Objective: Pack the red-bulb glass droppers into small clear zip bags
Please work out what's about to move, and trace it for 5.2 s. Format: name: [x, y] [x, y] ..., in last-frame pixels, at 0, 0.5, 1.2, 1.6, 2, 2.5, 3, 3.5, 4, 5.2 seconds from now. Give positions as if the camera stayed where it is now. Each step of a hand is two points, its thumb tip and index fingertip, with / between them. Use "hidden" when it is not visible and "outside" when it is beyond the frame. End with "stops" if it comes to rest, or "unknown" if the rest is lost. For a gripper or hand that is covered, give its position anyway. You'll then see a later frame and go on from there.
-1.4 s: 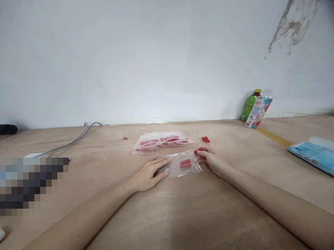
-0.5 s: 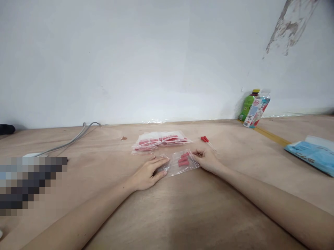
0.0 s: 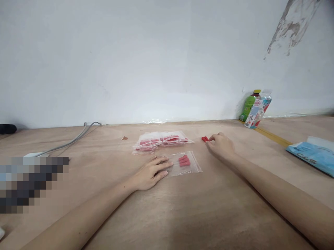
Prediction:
red-bulb glass dropper: [207, 142] [206, 143] [203, 151] [199, 153] [192, 161] [182, 164] [182, 164] [182, 164] [182, 164] hidden
red-bulb glass dropper: [209, 142] [204, 138] [204, 145] [207, 143] [207, 143] [205, 143] [208, 145] [211, 150] [191, 166] hidden
right hand: [209, 141]/[210, 142] [204, 140]/[205, 143] [200, 149]/[205, 144] [199, 150]/[203, 150] [193, 162]/[196, 161] [205, 144]/[204, 143] [205, 143]/[207, 132] [208, 147]/[216, 138] [199, 166]/[196, 164] [201, 163]/[195, 155]

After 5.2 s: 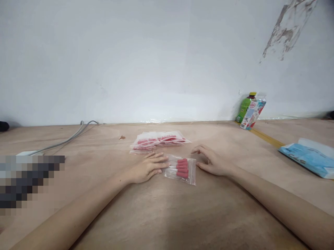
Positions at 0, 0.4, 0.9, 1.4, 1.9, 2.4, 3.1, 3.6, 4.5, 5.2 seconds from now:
clear zip bag of red droppers: [179, 169] [177, 166] [177, 159] [178, 158] [177, 158] [177, 157] [179, 157] [187, 156] [208, 140] [208, 140]
pile of filled zip bags: [159, 141] [159, 141] [159, 141] [159, 141] [159, 141] [159, 141] [159, 141] [159, 141] [146, 141] [138, 142]
left hand: [162, 170]/[172, 164] [176, 179]/[177, 162] [173, 173]/[179, 161] [167, 168]/[169, 167] [170, 165]/[171, 166] [171, 166]/[172, 166] [168, 165]/[165, 170] [170, 156]/[172, 144] [153, 145]/[158, 139] [169, 146]/[176, 140]
right hand: [198, 162]/[192, 155] [189, 182]/[181, 177] [187, 169]/[183, 170] [190, 165]/[186, 167] [182, 165]/[178, 164] [175, 166]/[175, 167] [192, 164]/[190, 166] [193, 164]/[182, 162] [165, 148]/[164, 140] [182, 146]/[185, 131]

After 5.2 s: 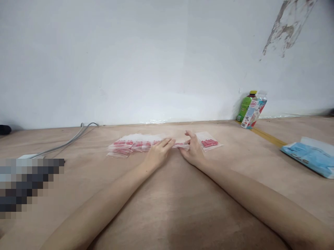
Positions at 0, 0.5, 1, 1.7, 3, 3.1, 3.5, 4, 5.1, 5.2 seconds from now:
clear zip bag of red droppers: [177, 143] [177, 146] [177, 146] [176, 145] [175, 145] [175, 145] [178, 146] [188, 139] [207, 139] [207, 139]
clear zip bag of red droppers: hidden hidden [154, 142] [154, 142] [154, 142] [154, 142] [154, 142] [155, 143] [175, 145] [175, 144]
left hand: [169, 147]/[175, 141] [172, 156]/[171, 147] [170, 153]/[169, 155] [170, 153]/[171, 154] [170, 152]/[171, 153] [170, 152]/[171, 154] [170, 153]/[171, 154] [163, 149]/[162, 139] [168, 154]/[171, 153] [167, 154]/[171, 152]
right hand: [182, 146]/[185, 132] [187, 151]/[181, 150] [189, 151]/[191, 154] [188, 150]/[187, 151] [175, 150]/[176, 153] [178, 150]/[180, 153] [191, 150]/[192, 152] [199, 141]/[193, 139] [184, 149]/[185, 151] [185, 149]/[185, 151]

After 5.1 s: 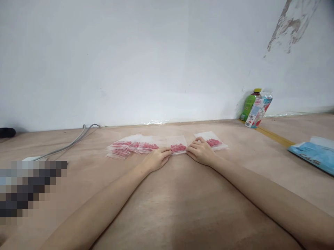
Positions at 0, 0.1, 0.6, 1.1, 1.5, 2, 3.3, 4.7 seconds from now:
clear zip bag of red droppers: [177, 145] [177, 145] [177, 145] [178, 145] [176, 145] [176, 145] [212, 138] [212, 139]
clear zip bag of red droppers: [147, 144] [147, 144] [147, 144] [147, 144] [147, 144] [147, 144] [151, 144] [174, 146]
left hand: [170, 155]/[174, 154] [170, 154]/[173, 153] [169, 152]/[170, 153] [169, 153]/[170, 153] [170, 153]/[171, 154] [169, 153]/[170, 155] [162, 153]/[157, 147] [166, 154]/[168, 156]
right hand: [187, 149]/[188, 151] [188, 149]/[188, 152] [190, 148]/[189, 150] [191, 147]/[191, 150] [176, 152]/[176, 152] [177, 150]/[180, 153] [226, 142]/[222, 141] [186, 150]/[183, 151]

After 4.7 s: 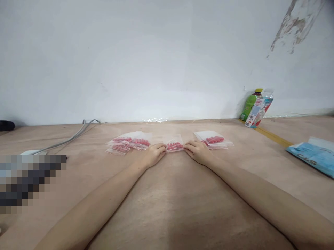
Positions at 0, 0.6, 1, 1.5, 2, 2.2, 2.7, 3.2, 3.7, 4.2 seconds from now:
clear zip bag of red droppers: [174, 144] [174, 143] [174, 142] [175, 143] [175, 144] [176, 142] [202, 138] [208, 139] stops
clear zip bag of red droppers: [141, 140] [141, 140] [141, 140] [141, 140] [141, 140] [143, 140] [147, 141] [166, 143] [175, 144] [175, 144]
left hand: [165, 151]/[167, 153] [166, 149]/[168, 149] [177, 150]/[179, 151] [169, 149]/[168, 151] [167, 150]/[165, 152] [167, 154]/[164, 140] [161, 150]/[156, 147] [171, 156]/[169, 141] [171, 152]/[175, 148] [170, 151]/[173, 149]
right hand: [185, 148]/[183, 149] [185, 147]/[186, 150] [179, 150]/[180, 150] [187, 148]/[187, 151] [185, 150]/[183, 148] [187, 144]/[183, 145] [216, 143]/[212, 144] [186, 155]/[187, 152] [182, 149]/[183, 150] [184, 150]/[185, 152]

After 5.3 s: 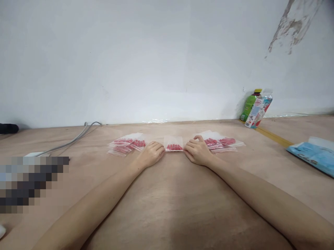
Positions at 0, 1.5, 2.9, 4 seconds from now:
clear zip bag of red droppers: [174, 144] [203, 140] stops
clear zip bag of red droppers: hidden [127, 142] [174, 144] [173, 145]
left hand: [165, 150]/[165, 152] [133, 141]/[134, 142] [180, 155]/[182, 152] [164, 152]/[163, 154]
right hand: [185, 149]/[186, 152] [214, 144]/[213, 143] [186, 151]/[188, 154] [187, 150]/[187, 152]

